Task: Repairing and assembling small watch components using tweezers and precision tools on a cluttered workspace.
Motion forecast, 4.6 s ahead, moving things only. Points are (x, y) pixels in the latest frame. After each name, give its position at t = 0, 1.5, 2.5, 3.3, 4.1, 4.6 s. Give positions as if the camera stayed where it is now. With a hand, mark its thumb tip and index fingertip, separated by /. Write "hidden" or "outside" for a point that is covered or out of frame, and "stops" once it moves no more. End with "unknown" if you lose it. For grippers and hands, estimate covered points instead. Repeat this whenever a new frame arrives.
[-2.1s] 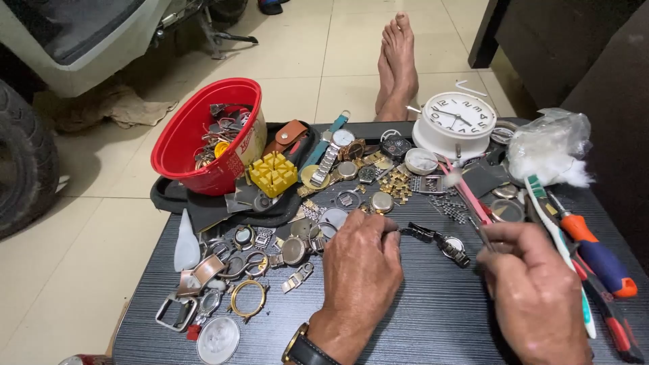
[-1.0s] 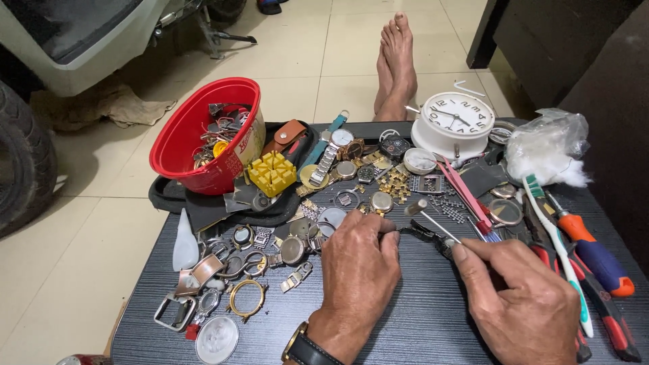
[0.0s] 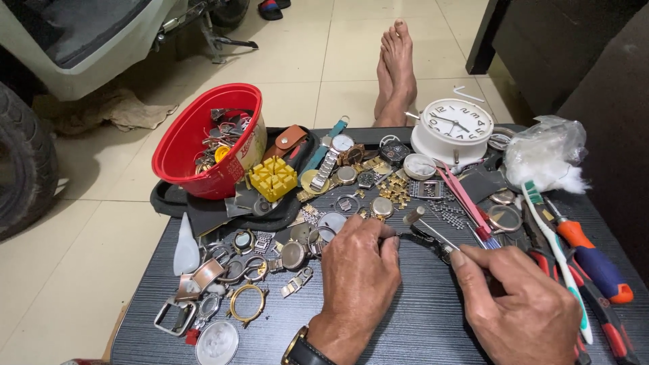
small metal watchmaker's hammer: (440, 236) (422, 213) (432, 239) (426, 243) (448, 217) (441, 222)
right hand: (463, 260)/(468, 254) (402, 229)/(432, 243) (457, 260)/(466, 275) (451, 262)/(464, 281) (462, 238)/(477, 265) (450, 250)/(457, 254)

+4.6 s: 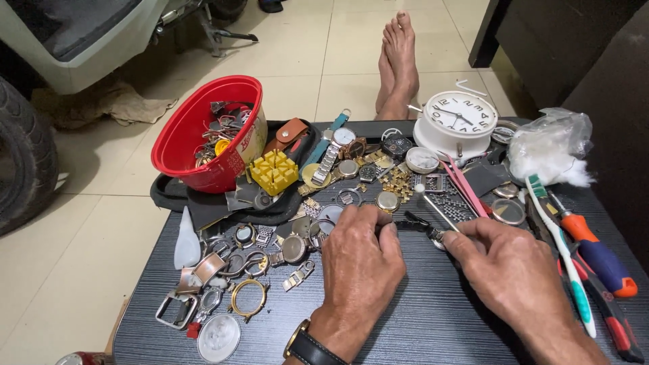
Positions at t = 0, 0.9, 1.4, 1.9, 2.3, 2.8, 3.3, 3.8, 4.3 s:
small metal watchmaker's hammer: (442, 215) (395, 211) (396, 209) (395, 211) (395, 212) (398, 209) (434, 183) (442, 195) (448, 208)
dark metal-band wristwatch: (434, 234) (392, 225) (392, 222) (392, 220) (391, 219) (391, 219) (425, 231) stops
left hand: (386, 230)/(387, 227) (378, 221)/(383, 216) (380, 223)/(382, 215) (379, 222)/(383, 215) (377, 221)/(380, 215) (376, 221)/(380, 212) (370, 214)/(362, 186) (368, 214)/(362, 186) (371, 218)/(354, 182)
right hand: (451, 243)/(458, 247) (398, 240)/(397, 226) (395, 237)/(398, 231) (395, 235)/(398, 229) (399, 232)/(399, 232) (402, 233)/(400, 230) (455, 203)/(458, 200) (465, 215)/(460, 206) (407, 237)/(406, 226)

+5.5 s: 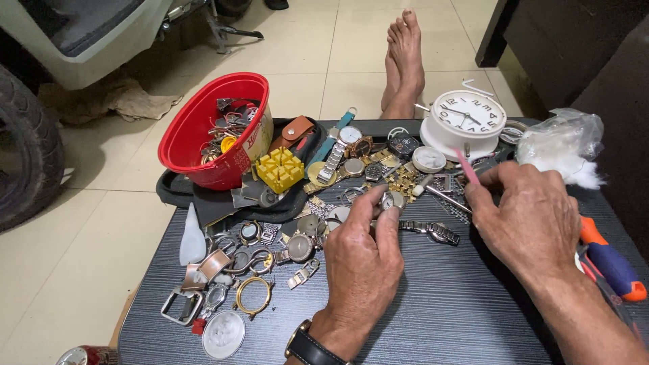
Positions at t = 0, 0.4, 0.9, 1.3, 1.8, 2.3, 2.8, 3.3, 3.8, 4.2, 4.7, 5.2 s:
pink tweezers: (469, 170) (487, 184) (544, 164) (616, 153) outside (539, 175) (533, 192) (537, 201) (535, 208) (504, 207) (501, 214) (507, 213)
clear plastic bag of cotton: (561, 148) (561, 148) (561, 148) (555, 151) (588, 126) (471, 181) (475, 181) (480, 179) (485, 179) stops
small watch dial movement: (387, 202) (389, 205) (399, 212) hidden hidden hidden hidden hidden hidden hidden hidden hidden
left hand: (393, 213)/(384, 187) (393, 215)/(388, 188) (400, 224)/(403, 203) (419, 231)/(419, 216) (457, 185)/(456, 164) (460, 185)/(446, 173) (452, 189)/(445, 190) (454, 187)/(447, 191) (457, 188)/(450, 189) (460, 189)/(451, 186) (458, 190)/(453, 189) (460, 192)/(455, 190)
right hand: (473, 191)/(486, 194) (491, 197)/(494, 182) (536, 177)/(553, 177) (584, 179)/(594, 171) (590, 161)/(603, 145) (491, 196)/(480, 185) (476, 211)/(485, 197) (476, 218)/(492, 205) (476, 226)/(486, 218) (472, 222)/(482, 214) (469, 222)/(490, 244) (477, 226)/(484, 214)

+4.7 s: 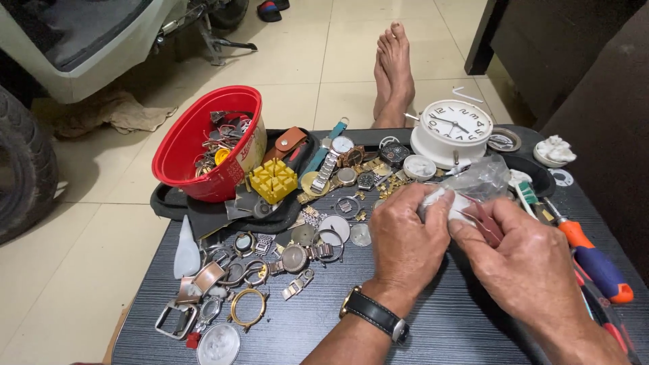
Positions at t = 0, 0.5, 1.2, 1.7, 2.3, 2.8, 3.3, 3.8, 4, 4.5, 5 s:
pink tweezers: (485, 223) (490, 223) (495, 237) (502, 215) (516, 228) (539, 238) (509, 242) (503, 254) (514, 250) (518, 215) (507, 220)
left hand: (445, 198)/(441, 197) (448, 200)/(443, 198) (451, 199)/(443, 201) (447, 193)/(440, 190) (445, 201)/(440, 201) (443, 199)/(437, 201) (444, 200)/(438, 199) (446, 201)/(441, 204) (446, 199)/(441, 205) (456, 202)/(433, 195) (446, 201)/(424, 186)
right hand: (458, 229)/(479, 250) (466, 232)/(472, 221) (471, 234)/(482, 239) (472, 222)/(469, 233) (477, 227)/(470, 235) (492, 236)/(488, 234) (465, 240)/(463, 244) (465, 248)/(472, 244) (469, 250)/(468, 252) (490, 216)/(468, 240) (475, 220)/(468, 248)

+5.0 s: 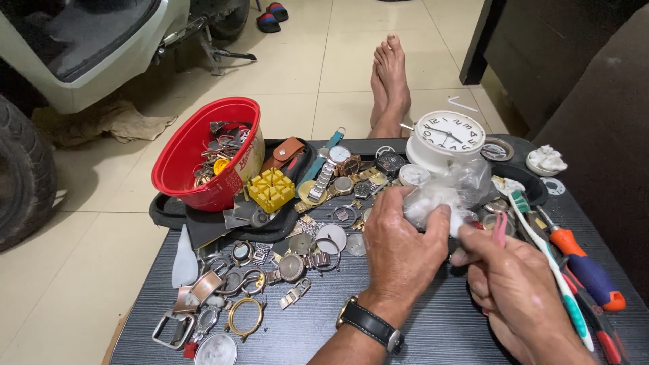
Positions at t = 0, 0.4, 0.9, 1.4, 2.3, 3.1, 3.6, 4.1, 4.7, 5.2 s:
pink tweezers: (500, 229) (494, 238) (495, 245) (511, 240) (511, 243) (486, 228) (497, 240) (473, 228) (493, 242) (493, 237)
left hand: (440, 210)/(418, 196) (434, 212)/(420, 206) (431, 207)/(422, 207) (427, 203)/(418, 202) (429, 211)/(419, 201) (436, 212)/(422, 201) (431, 206)/(420, 201) stops
right hand: (469, 228)/(462, 256) (460, 245)/(455, 253) (460, 249)/(454, 256) (474, 234)/(467, 238) (473, 238)/(469, 240) (452, 231)/(454, 232) (462, 244)/(459, 244) (450, 231)/(441, 255) (463, 247)/(460, 269) (458, 245)/(466, 224)

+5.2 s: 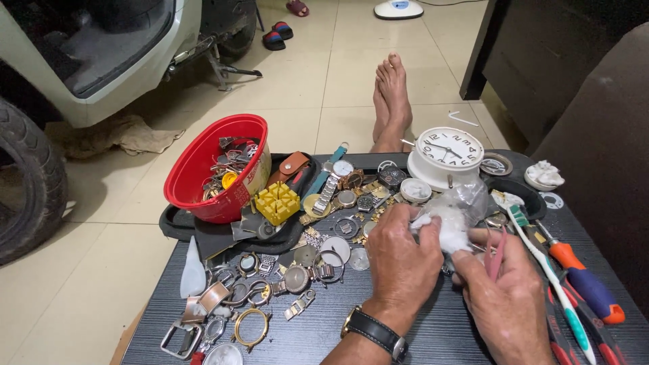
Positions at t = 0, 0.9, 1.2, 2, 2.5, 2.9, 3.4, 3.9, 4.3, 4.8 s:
pink tweezers: (495, 253) (549, 261) (535, 244) (588, 163) (547, 179) (573, 162) (587, 150) (469, 197) (474, 217) (486, 227)
clear plastic bag of cotton: (452, 214) (447, 210) (445, 210) (528, 168) (520, 179) (524, 176) (520, 182) stops
small cotton tuft: hidden (492, 270) (489, 265) hidden hidden hidden hidden (454, 227) (435, 215) (441, 224)
left hand: (431, 222)/(423, 221) (428, 220)/(421, 217) (429, 218)/(421, 218) (455, 218)/(425, 200) (457, 222)/(427, 207) (453, 220)/(427, 204) (456, 226)/(437, 208) (446, 240)/(444, 233) (426, 224)/(424, 223) (430, 242)/(442, 217)
right hand: (461, 260)/(468, 240) (508, 267)/(513, 263) (493, 251)/(478, 238) (543, 183)/(550, 186) (525, 200)/(543, 203) (520, 190)/(563, 189) (545, 162)/(564, 179) (453, 197)/(440, 219) (447, 228)/(435, 222) (446, 231)/(436, 226)

